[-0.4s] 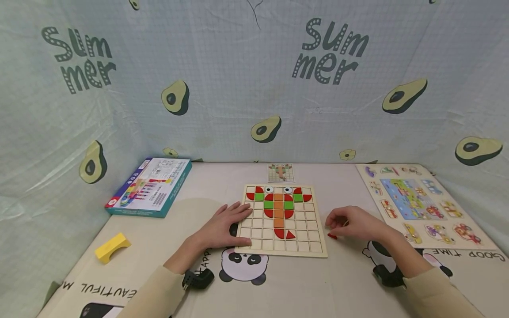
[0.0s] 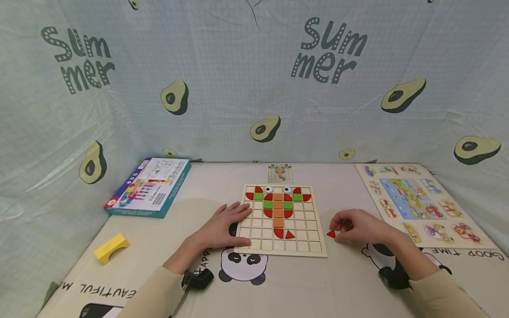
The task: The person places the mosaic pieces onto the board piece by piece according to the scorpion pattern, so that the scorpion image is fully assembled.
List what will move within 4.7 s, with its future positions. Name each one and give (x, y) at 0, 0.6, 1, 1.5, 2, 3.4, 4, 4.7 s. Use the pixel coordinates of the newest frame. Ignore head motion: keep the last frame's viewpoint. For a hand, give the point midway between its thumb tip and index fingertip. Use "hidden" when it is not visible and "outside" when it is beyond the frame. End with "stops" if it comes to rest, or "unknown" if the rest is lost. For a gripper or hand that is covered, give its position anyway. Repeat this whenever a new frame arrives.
red triangular mosaic piece: (332, 234) (333, 233) (326, 233) (306, 237) (294, 242) (289, 243) stops
right hand: (330, 235) (328, 235) (323, 234) (304, 235) (291, 241) (287, 243) (293, 235) (305, 221)

